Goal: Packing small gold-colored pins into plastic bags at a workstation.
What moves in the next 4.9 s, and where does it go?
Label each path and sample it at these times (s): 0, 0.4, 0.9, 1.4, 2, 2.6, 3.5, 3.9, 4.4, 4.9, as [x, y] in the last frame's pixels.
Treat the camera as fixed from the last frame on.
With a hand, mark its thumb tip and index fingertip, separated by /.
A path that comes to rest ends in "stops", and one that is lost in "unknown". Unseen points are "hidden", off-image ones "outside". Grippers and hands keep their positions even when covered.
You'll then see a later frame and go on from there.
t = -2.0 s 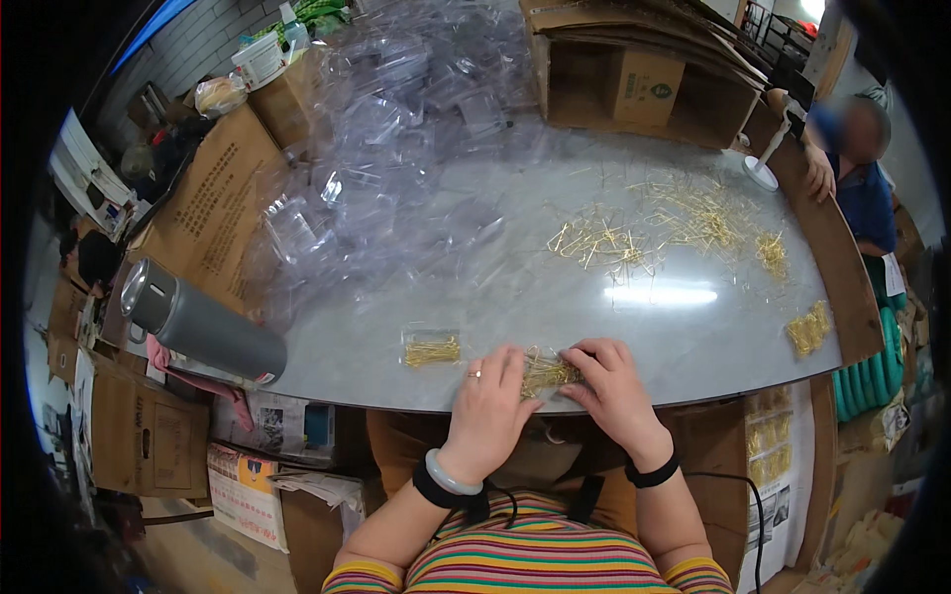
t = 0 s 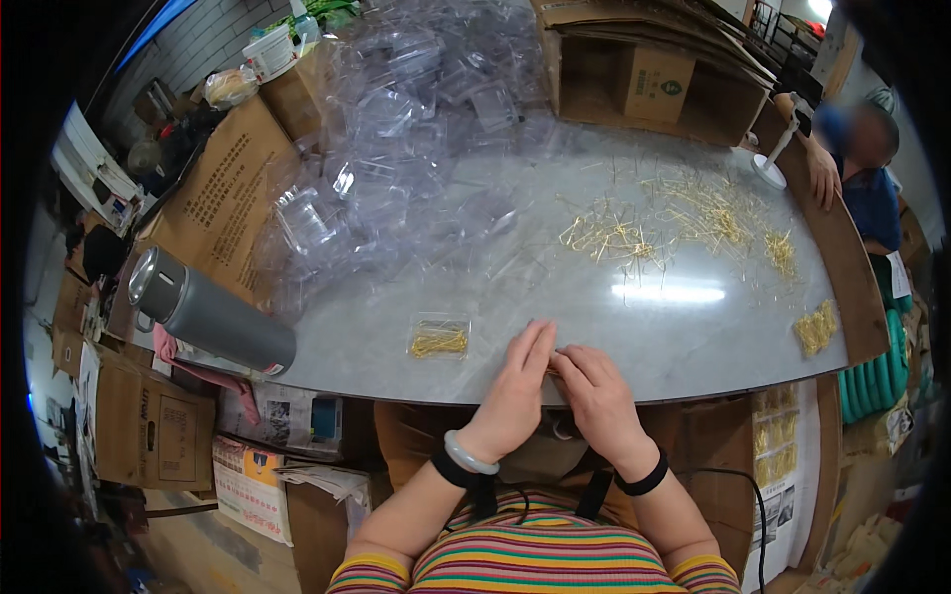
clear plastic tray of gold pins: [440, 339] [440, 339] [440, 339] [447, 344] [537, 428] [532, 391] [570, 377] [570, 376] [570, 385] [559, 377]
bunch of gold pins: [553, 365] [540, 364] [545, 360] [552, 357] [542, 382] [534, 382] hidden hidden hidden hidden
left hand: [538, 381]/[549, 322] [519, 395]/[519, 354] [501, 376]/[495, 371] [413, 350]/[407, 354] [503, 426]/[507, 435] [513, 398]/[511, 373] [547, 394]/[563, 351] [559, 400]/[565, 357] [559, 399]/[564, 357] [548, 401]/[551, 356]
right hand: [565, 385]/[558, 359] [565, 381]/[561, 356] [570, 379]/[565, 355] [572, 372]/[573, 349] [568, 399]/[560, 374] [563, 394]/[552, 371] [603, 384]/[610, 358] [607, 379]/[610, 365] [595, 400]/[607, 385] [556, 405]/[576, 357]

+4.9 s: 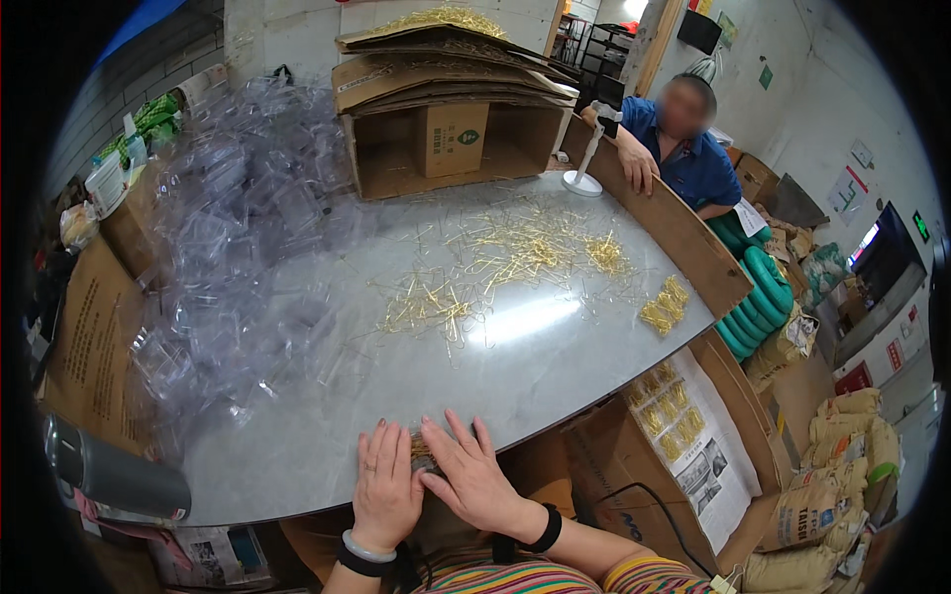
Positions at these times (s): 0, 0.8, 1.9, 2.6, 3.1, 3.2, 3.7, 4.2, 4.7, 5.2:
clear plastic tray of gold pins: [418, 451] [412, 457] [414, 455] [408, 444] [412, 442] [411, 443] [412, 442] [408, 439] [412, 438] [348, 423]
bunch of gold pins: [432, 306] [432, 306] [432, 306] [432, 306] [437, 313] [436, 322] [453, 369] [452, 373] [451, 377] [468, 369]
left hand: [418, 474]/[404, 434] [410, 479]/[399, 433] [425, 477]/[401, 434] [422, 482]/[388, 432] [418, 475]/[396, 434] [418, 475]/[395, 434] [416, 471]/[396, 433] [410, 473]/[390, 435] [413, 467]/[400, 429] [359, 447]/[341, 407]
right hand: [425, 476]/[424, 429] [414, 480]/[414, 425] [434, 468]/[417, 428] [417, 479]/[418, 420] [424, 365]/[431, 321] [425, 378]/[425, 332] [451, 443]/[441, 389] unknown

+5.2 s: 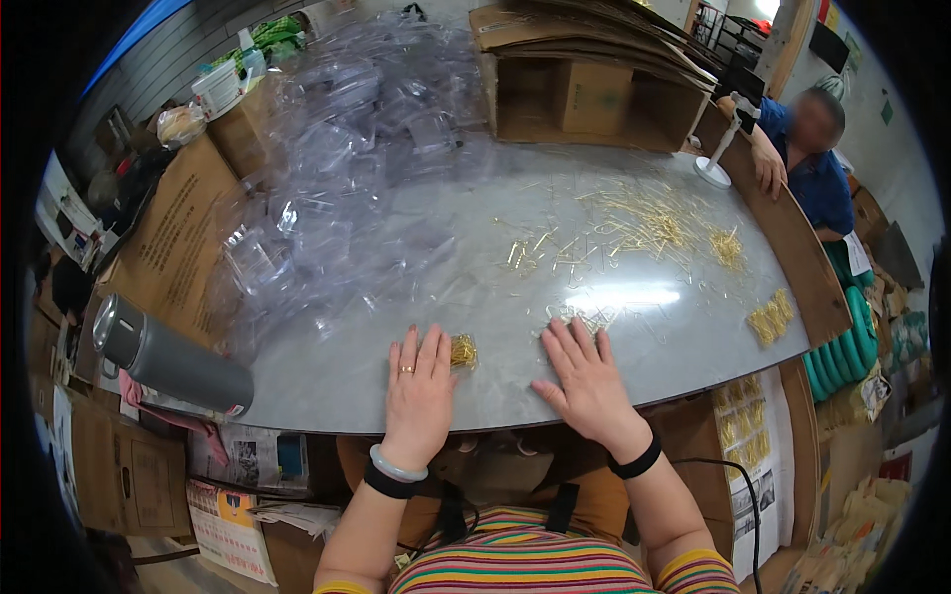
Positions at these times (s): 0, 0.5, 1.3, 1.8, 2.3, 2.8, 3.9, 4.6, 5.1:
bunch of gold pins: [582, 327] [561, 337] [526, 371] [533, 381] [525, 387] [525, 392] [532, 382] [522, 382] [524, 378]
left hand: [451, 379]/[445, 336] [489, 425]/[494, 402] [513, 400]/[507, 347] [526, 402]/[528, 357] [522, 401]/[519, 352] [523, 402]/[530, 359] [516, 408]/[520, 352] [517, 394]/[515, 367] [512, 407]/[509, 348]
right hand: [531, 391]/[541, 339] [542, 373]/[556, 336] [552, 390]/[540, 368] [551, 369]/[557, 342] [547, 413]/[541, 366] [561, 339]/[559, 315] [564, 384]/[549, 355] [548, 402]/[537, 364] [543, 397]/[530, 344]

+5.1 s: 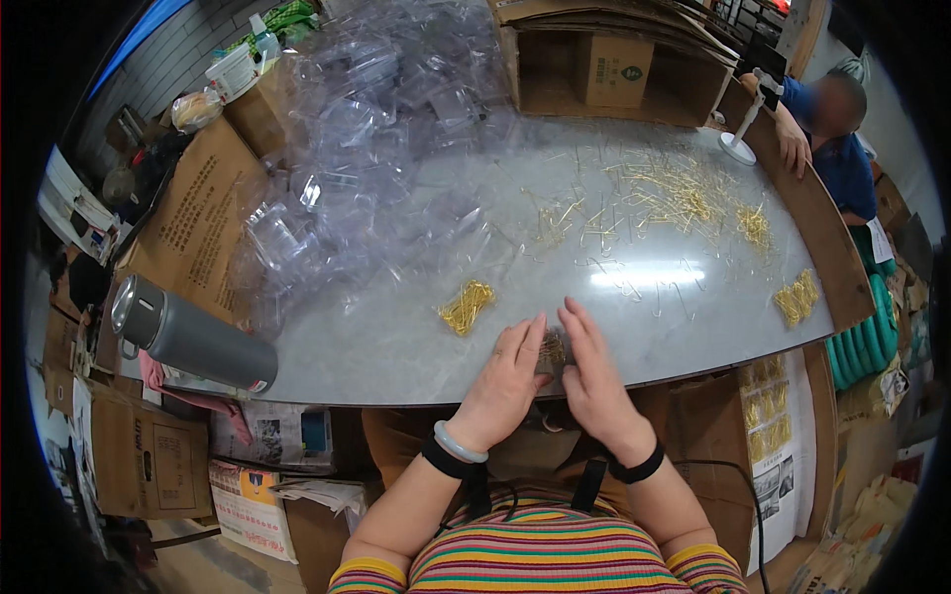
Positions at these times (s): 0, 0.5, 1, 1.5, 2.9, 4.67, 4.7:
clear plastic tray of gold pins: [467, 306] [467, 306] [467, 306] [467, 306] [467, 306] [485, 330] [486, 334]
bunch of gold pins: [553, 347] [523, 360] [511, 351] hidden [551, 355] stops
left hand: [539, 379]/[537, 318] [520, 386]/[506, 345] [509, 366]/[510, 343] [526, 370]/[530, 330] [518, 374]/[534, 329] [459, 343]/[463, 349] [460, 346]/[465, 352]
right hand: [571, 369]/[559, 314] [544, 377]/[537, 345] [542, 373]/[533, 342] [523, 376]/[534, 330] [584, 364]/[592, 322] [568, 362]/[565, 338] [568, 363]/[565, 338]

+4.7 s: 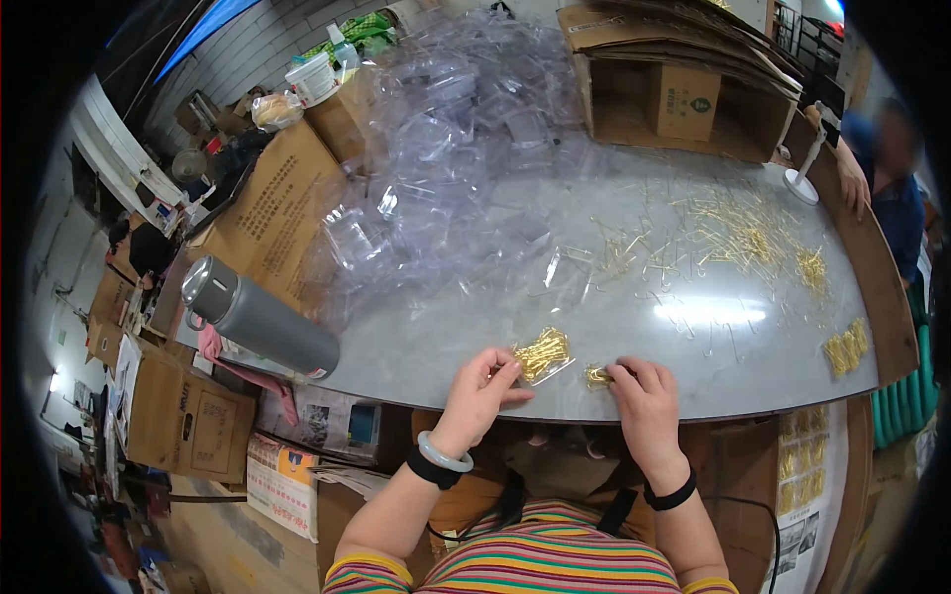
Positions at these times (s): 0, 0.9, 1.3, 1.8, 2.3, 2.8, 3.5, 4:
clear plastic tray of gold pins: [541, 355] [556, 451] [585, 461] [576, 458] [575, 388] [582, 392] [572, 388] hidden
bunch of gold pins: [597, 377] [605, 375] [596, 384] [579, 447] hidden hidden hidden hidden
left hand: [515, 364]/[519, 370] [529, 434]/[549, 419] [565, 446]/[582, 435] [564, 446]/[577, 430] [569, 391]/[558, 348] [568, 402]/[573, 355] [557, 394]/[557, 361] [546, 398]/[546, 363]
right hand: [615, 391]/[615, 367] [631, 384]/[627, 357] [621, 401]/[611, 381] [605, 460]/[595, 438] [600, 395]/[594, 373] [586, 390]/[587, 370] [563, 401]/[585, 362] [549, 411]/[567, 371]

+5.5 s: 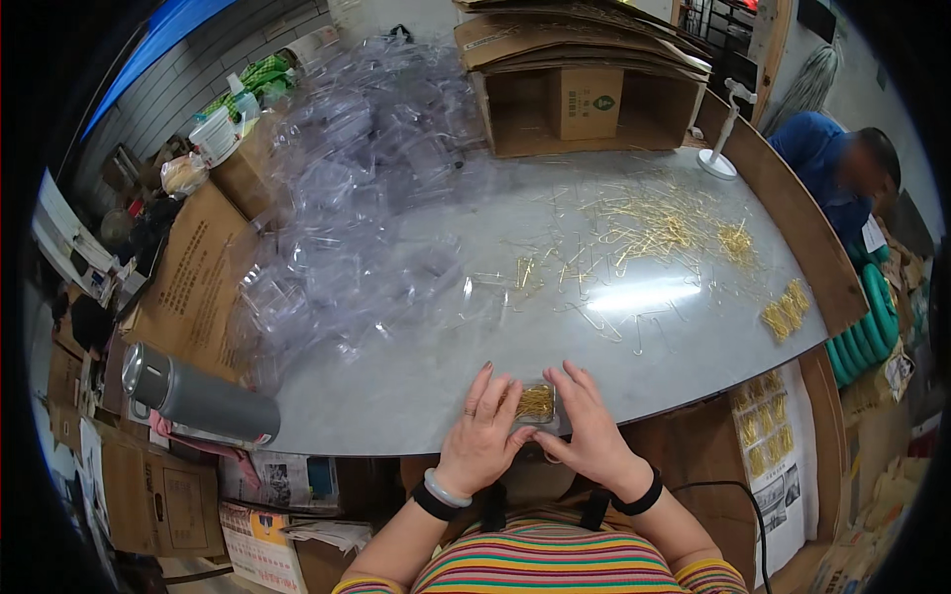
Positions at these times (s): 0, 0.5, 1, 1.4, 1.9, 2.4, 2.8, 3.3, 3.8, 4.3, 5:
clear plastic tray of gold pins: [532, 402] [531, 399] [507, 412] [501, 415] [615, 381] [738, 333] [741, 333] [746, 339] [741, 334] stops
left hand: [529, 433]/[518, 385] [524, 432]/[507, 378] [522, 443]/[509, 391] [511, 432]/[505, 390] [516, 439]/[492, 381] [512, 435]/[497, 383] [515, 435]/[500, 385] [519, 436]/[505, 385] stops
right hand: [539, 437]/[549, 375] [538, 437]/[540, 379] [535, 435]/[529, 391] [519, 429]/[516, 384] [615, 407]/[636, 370] [741, 354]/[754, 332] [736, 348]/[755, 328] [780, 355]/[780, 357] [766, 342]/[761, 350] stops

